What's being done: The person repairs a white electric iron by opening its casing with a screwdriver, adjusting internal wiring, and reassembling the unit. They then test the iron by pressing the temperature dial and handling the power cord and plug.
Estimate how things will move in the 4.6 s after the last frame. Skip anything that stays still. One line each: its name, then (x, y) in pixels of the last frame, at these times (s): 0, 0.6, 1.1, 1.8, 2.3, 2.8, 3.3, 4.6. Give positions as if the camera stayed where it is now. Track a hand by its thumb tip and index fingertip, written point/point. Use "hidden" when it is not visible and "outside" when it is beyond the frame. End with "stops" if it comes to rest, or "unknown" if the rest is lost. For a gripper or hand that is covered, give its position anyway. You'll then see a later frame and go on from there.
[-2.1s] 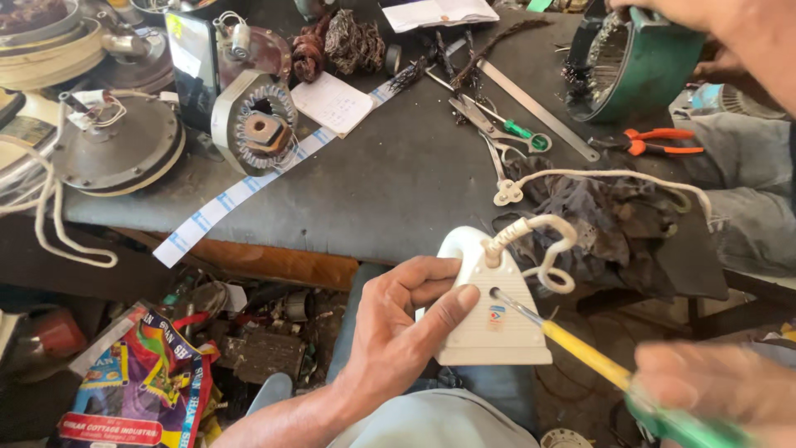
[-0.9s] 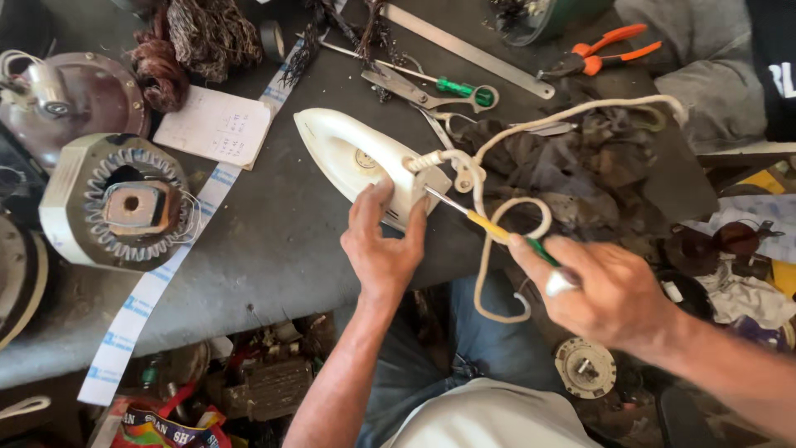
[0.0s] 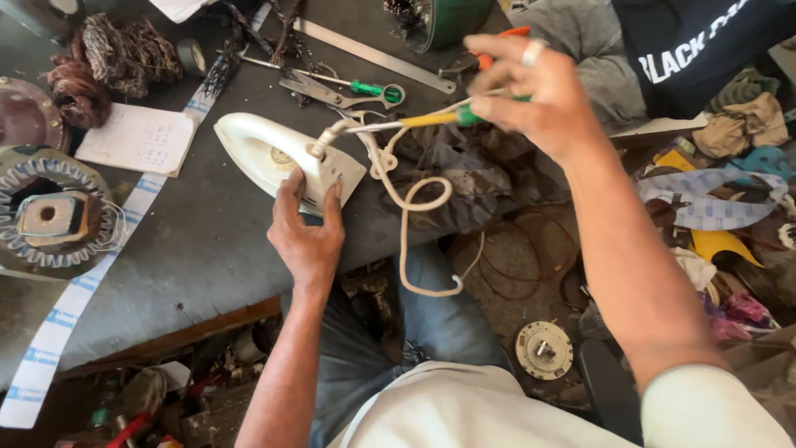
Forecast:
white electric iron: (289, 159) (298, 162) (283, 165) (298, 166) (302, 163) (305, 173) (300, 180) (295, 153)
green and yellow screwdriver: (445, 118) (428, 81) stops
dark cloth rag: (458, 172) (458, 172) (507, 123) (295, 81) stops
white power cord with plug: (417, 280) (417, 280) (417, 280) (417, 280) (435, 276) (437, 268) (432, 273) (439, 223)
left hand: (335, 188)/(300, 170) (333, 189)/(301, 173) (325, 195)/(292, 181) (340, 197)/(305, 181) (294, 193)/(280, 175) (330, 176)/(294, 119) (310, 182)/(297, 167) (313, 146)/(307, 120)
right hand: (480, 123)/(474, 85) (469, 112)/(477, 62) (536, 99)/(520, 76) (511, 177)/(509, 126) (433, 88)/(427, 63) (620, 70)/(633, 58) (544, 64)/(519, 70) (351, 125)/(332, 155)

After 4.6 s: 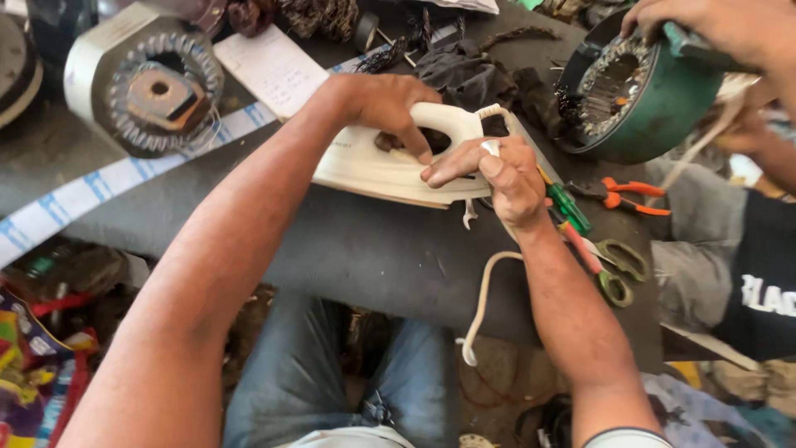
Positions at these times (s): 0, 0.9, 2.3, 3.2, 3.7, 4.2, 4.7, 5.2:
left hand: (420, 160)/(427, 136) (410, 161)/(425, 124) (402, 160)/(436, 114) (405, 162)/(417, 127) (413, 164)/(411, 127) (402, 166)/(419, 129) stops

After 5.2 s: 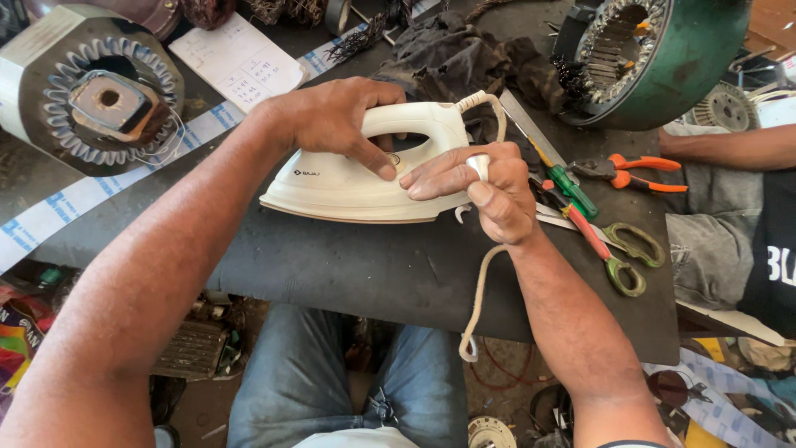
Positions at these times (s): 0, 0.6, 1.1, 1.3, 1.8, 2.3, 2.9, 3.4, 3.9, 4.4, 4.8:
left hand: (388, 179)/(398, 135) (387, 180)/(401, 135) (394, 174)/(395, 137) (386, 175)/(405, 134) (400, 181)/(379, 142) (402, 180)/(390, 142) (403, 179)/(394, 149) (400, 182)/(396, 150) (385, 183)/(409, 146) (385, 183)/(407, 146) (402, 179)/(386, 147)
right hand: (475, 193)/(424, 194) (479, 192)/(427, 193) (479, 190)/(428, 188) (478, 183)/(428, 185) (471, 172)/(421, 184) (471, 161)/(422, 192) (466, 167)/(422, 199) (465, 173)/(421, 200) stops

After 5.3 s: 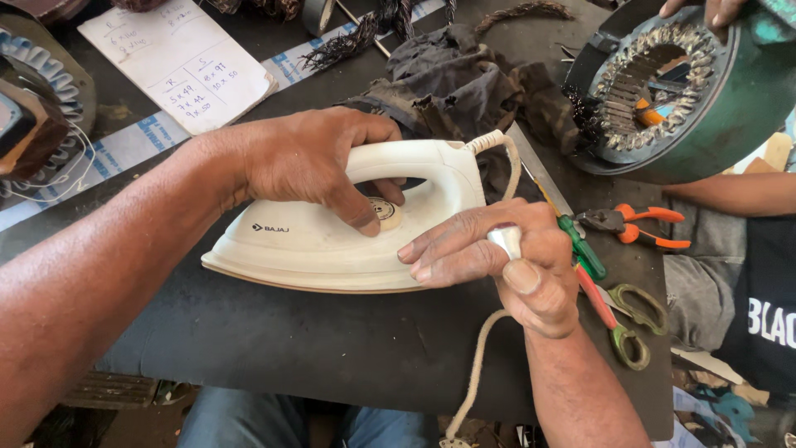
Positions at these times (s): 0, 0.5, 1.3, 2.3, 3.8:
white electric iron: (354, 224) (358, 220) (357, 214) (377, 174) (408, 228)
left hand: (379, 236)/(405, 181) (403, 220)/(378, 172) (370, 227)/(392, 184) (377, 187)/(411, 135) (396, 235)/(409, 173)
right hand: (516, 269)/(434, 274) (524, 257)/(439, 263) (519, 259)/(433, 257) (548, 225)/(459, 248) (543, 209)/(534, 192)

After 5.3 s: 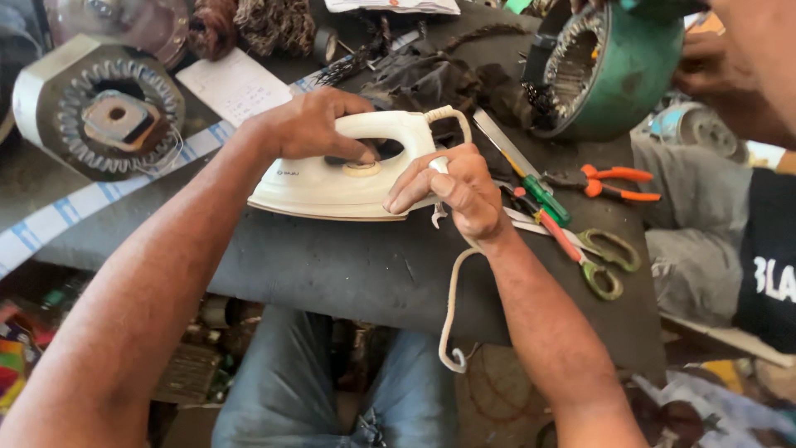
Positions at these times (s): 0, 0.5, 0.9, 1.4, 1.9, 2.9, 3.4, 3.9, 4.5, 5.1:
white electric iron: (351, 172) (342, 176) (342, 176) (342, 176) (342, 176) (347, 189) (336, 188) stops
white power cord with plug: (448, 324) (448, 324) (448, 324) (448, 324) (448, 324) (502, 279) (535, 339) (571, 417) outside outside
left hand: (366, 163)/(370, 139) (411, 171)/(429, 159) (398, 185)/(430, 154) (400, 182)/(430, 157) (406, 171)/(404, 141) (355, 191)/(362, 140) (352, 193)/(358, 147) stops
right hand: (442, 182)/(402, 204) (445, 179)/(428, 192) (454, 180)/(426, 192) (452, 186)/(425, 194) (452, 187)/(418, 192) (523, 223)/(528, 217) (529, 365)/(530, 360) (564, 443)/(567, 440) outside outside

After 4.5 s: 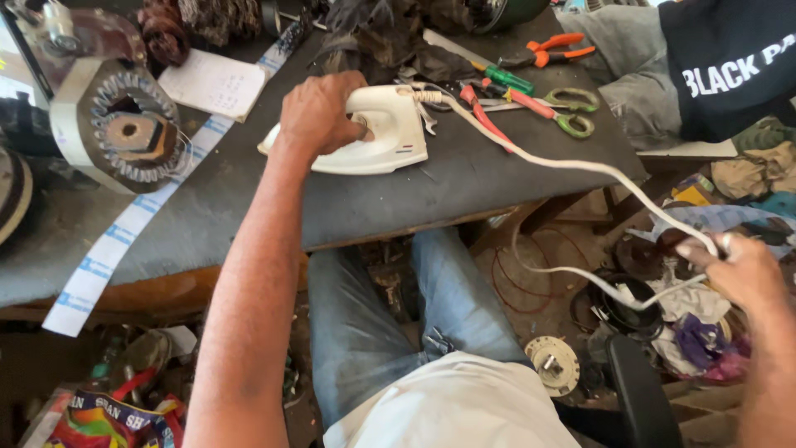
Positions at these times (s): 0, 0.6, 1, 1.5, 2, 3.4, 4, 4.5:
white electric iron: (357, 133) (353, 136) (374, 133) (367, 146) (342, 145) (346, 139) (347, 140) (356, 139)
white power cord with plug: (690, 233) (645, 283) (538, 228) (560, 243) (557, 291) (579, 268) (582, 282) (557, 312)
left hand: (369, 133)/(362, 94) (367, 137)/(360, 96) (378, 139)/(369, 99) (368, 146)/(365, 108) (349, 146)/(346, 108) (346, 148)/(348, 104) stops
right hand: (674, 261)/(677, 256) (643, 271)/(643, 261) (605, 246)/(601, 235) (653, 214)/(702, 203) (628, 174)/(658, 154) (665, 190)/(662, 174) (666, 212)/(663, 199) (607, 250)/(603, 234)

